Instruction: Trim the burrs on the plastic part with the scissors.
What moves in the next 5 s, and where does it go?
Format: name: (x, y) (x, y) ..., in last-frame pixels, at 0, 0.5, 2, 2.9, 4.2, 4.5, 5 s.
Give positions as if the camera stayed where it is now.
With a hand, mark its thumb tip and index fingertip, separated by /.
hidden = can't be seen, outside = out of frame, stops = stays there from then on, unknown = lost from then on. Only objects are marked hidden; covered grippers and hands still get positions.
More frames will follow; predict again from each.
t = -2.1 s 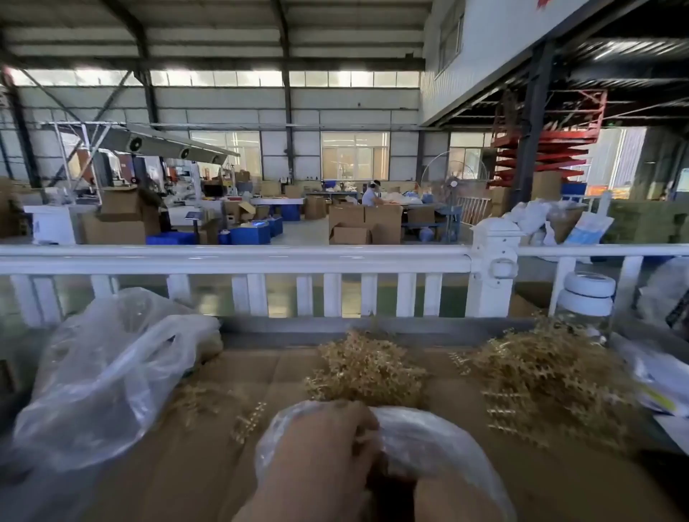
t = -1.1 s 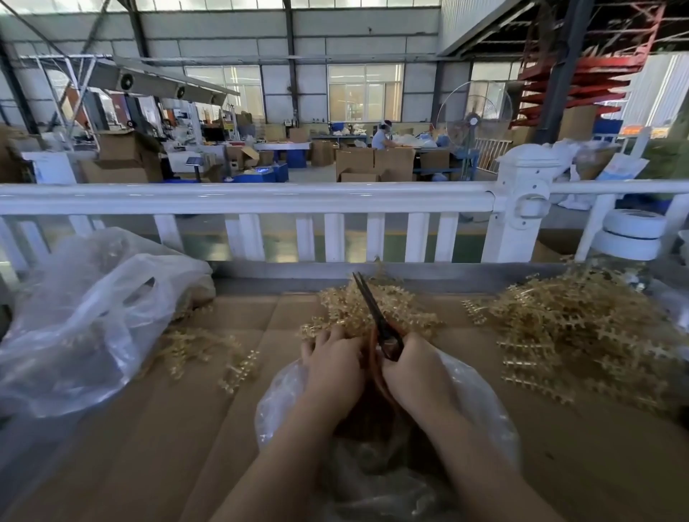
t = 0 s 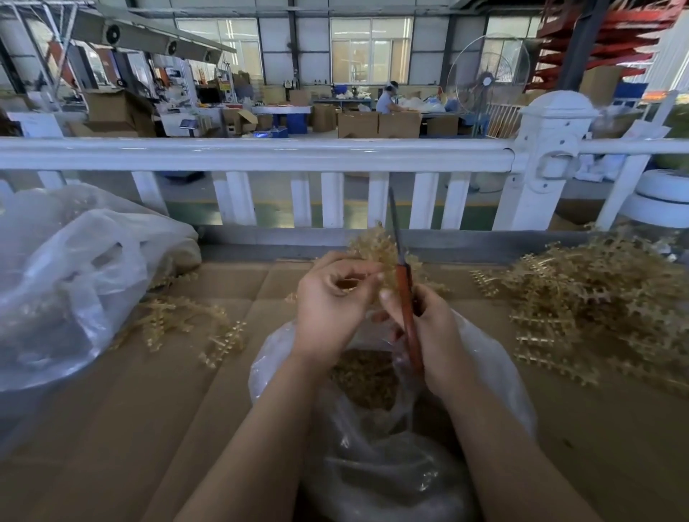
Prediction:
red-handled scissors: (404, 280) (426, 275) (430, 280) (431, 280) (385, 304) (385, 312) (382, 314)
golden branched plastic sprig: (371, 280) (377, 307) (350, 283) (345, 296) (323, 297) stops
left hand: (377, 274)/(381, 265) (382, 336)/(393, 334) (348, 300)/(342, 288) (362, 299)/(364, 306) (347, 297)/(350, 299) (342, 294)/(346, 300) (339, 297)/(338, 312)
right hand: (379, 290)/(386, 300) (385, 292)/(391, 298) (379, 300)/(391, 299) (378, 306)/(398, 297) (357, 324)/(385, 313) (361, 335)/(387, 320) (360, 336)/(386, 319)

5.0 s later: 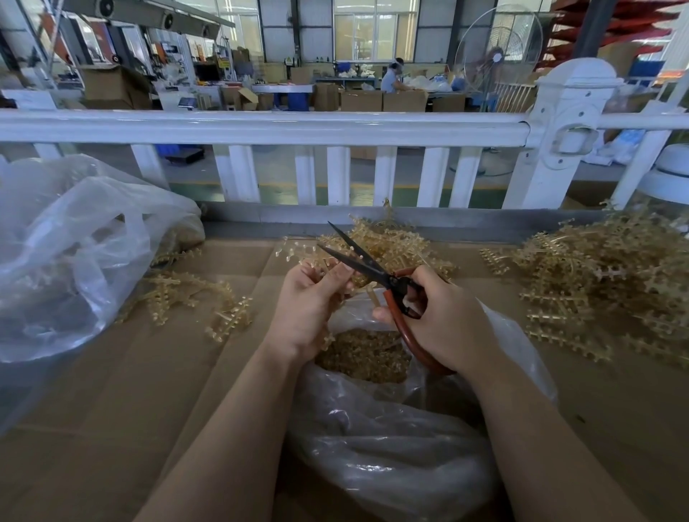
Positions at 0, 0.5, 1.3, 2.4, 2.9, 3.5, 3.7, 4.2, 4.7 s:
left hand: (352, 268)/(352, 283) (353, 270)/(353, 277) (355, 278)/(356, 279) (359, 278)/(360, 274) (355, 276)/(360, 273) (353, 279)/(360, 273) (357, 280)/(362, 273) (348, 265)/(349, 267) (357, 267)/(357, 268)
right hand: (373, 308)/(399, 292) (372, 305)/(410, 300) (374, 312)/(413, 303) (376, 314)/(416, 306) (376, 316)/(418, 308) (374, 317)/(416, 308) (376, 314)/(417, 306) (375, 313)/(418, 306) (376, 311)/(414, 298)

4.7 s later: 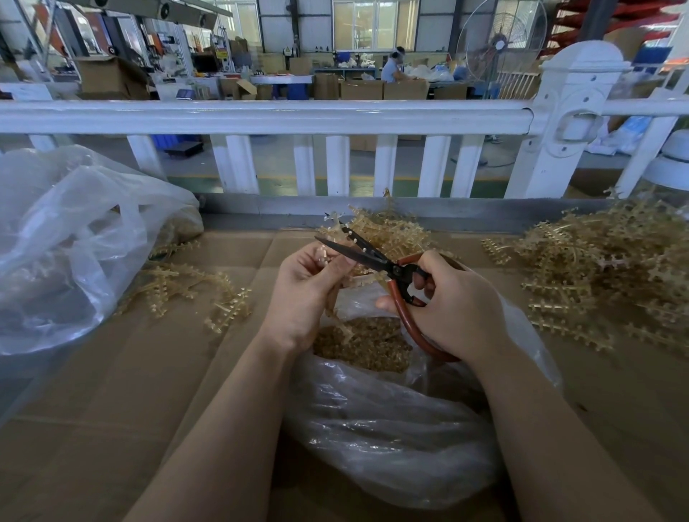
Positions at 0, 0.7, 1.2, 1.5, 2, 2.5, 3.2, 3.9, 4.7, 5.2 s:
golden branched plastic sprig: (336, 258) (337, 259) (339, 258) (338, 259) (345, 262) (350, 265) (349, 268) (349, 269) stops
right hand: (377, 300)/(415, 287) (379, 299)/(419, 289) (379, 298)/(420, 288) (376, 297)/(416, 285) (377, 298)/(417, 287) (377, 298)/(423, 290) (376, 298)/(418, 287) (378, 299)/(405, 277) (374, 297)/(419, 290) (375, 302)/(413, 292)

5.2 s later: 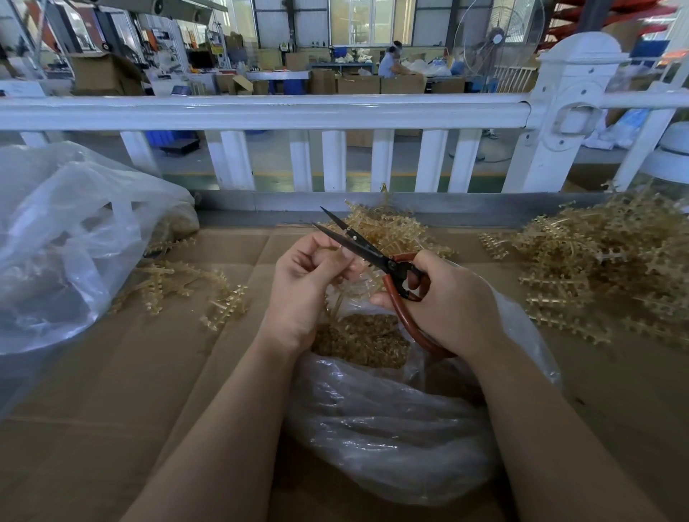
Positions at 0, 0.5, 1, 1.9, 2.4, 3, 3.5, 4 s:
left hand: (351, 256)/(349, 252) (351, 259)/(353, 254) (351, 258)/(353, 249) (340, 247)/(345, 245) (343, 247)/(349, 245) stops
right hand: (370, 299)/(408, 288) (370, 297)/(406, 283) (370, 296)/(403, 285) (373, 301)/(408, 290) (372, 303)/(406, 289) (371, 295)/(405, 282) (368, 292)/(406, 284) (369, 297)/(386, 286)

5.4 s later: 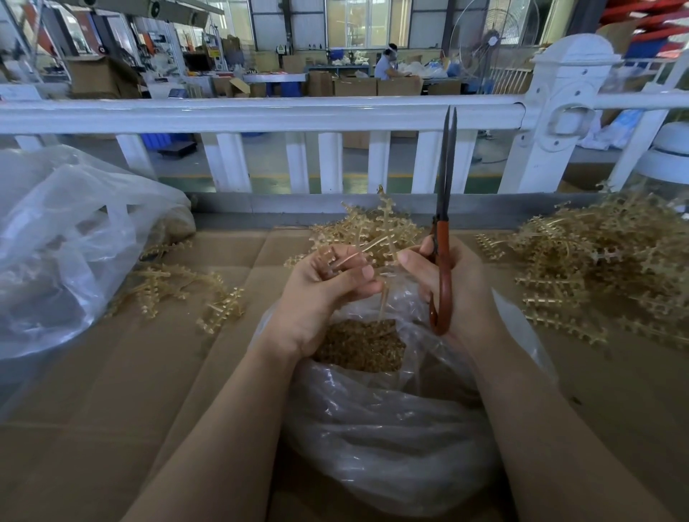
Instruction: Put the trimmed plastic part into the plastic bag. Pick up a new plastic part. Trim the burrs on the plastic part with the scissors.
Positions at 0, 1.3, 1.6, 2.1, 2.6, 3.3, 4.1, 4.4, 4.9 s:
red-handled scissors: (441, 231) (389, 266) (389, 266) (389, 266) (390, 265) (397, 259) (386, 270) stops
golden branched plastic sprig: (368, 248) (334, 237) (333, 235) stops
left hand: (373, 277)/(366, 266) (347, 255)/(351, 253) (346, 256)/(348, 258) (346, 254)/(349, 253) (347, 254)/(347, 252) (339, 251)/(344, 245) stops
right hand: (398, 255)/(421, 257) (362, 293)/(398, 275) (362, 288)/(402, 277) (360, 290)/(400, 274) (367, 284)/(408, 278) (369, 278)/(404, 281) (364, 293)/(402, 284) (362, 292)/(405, 283) (364, 285)/(407, 282)

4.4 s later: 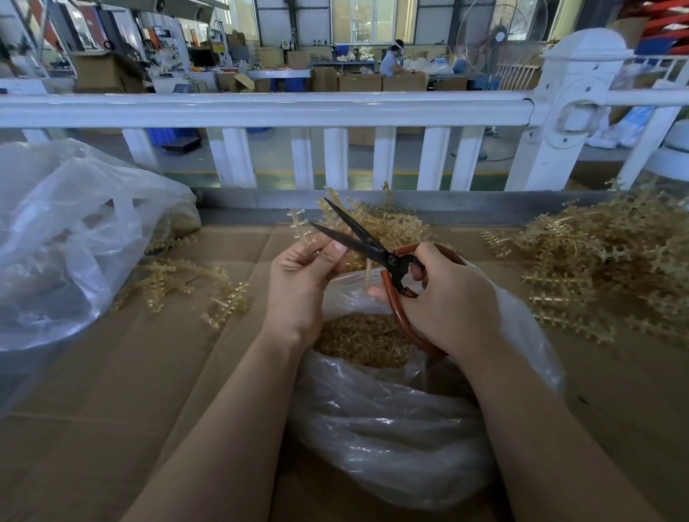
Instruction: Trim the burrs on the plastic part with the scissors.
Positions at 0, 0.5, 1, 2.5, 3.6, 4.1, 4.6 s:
red-handled scissors: (395, 264) (396, 263) (396, 261) (419, 242) (392, 263) stops
golden branched plastic sprig: (337, 230) (337, 228) (339, 227) (359, 240) (345, 227) stops
left hand: (348, 249)/(352, 241) (347, 247)/(349, 238) (347, 246)/(351, 235) (373, 263)/(369, 258) (344, 249)/(352, 235) (352, 250)/(352, 260) (349, 245)/(341, 268)
right hand: (369, 288)/(412, 279) (371, 280)/(415, 278) (373, 277)/(417, 279) (395, 261)/(397, 263) (364, 288)/(405, 279) (367, 286)/(411, 278) (366, 280)/(418, 277)

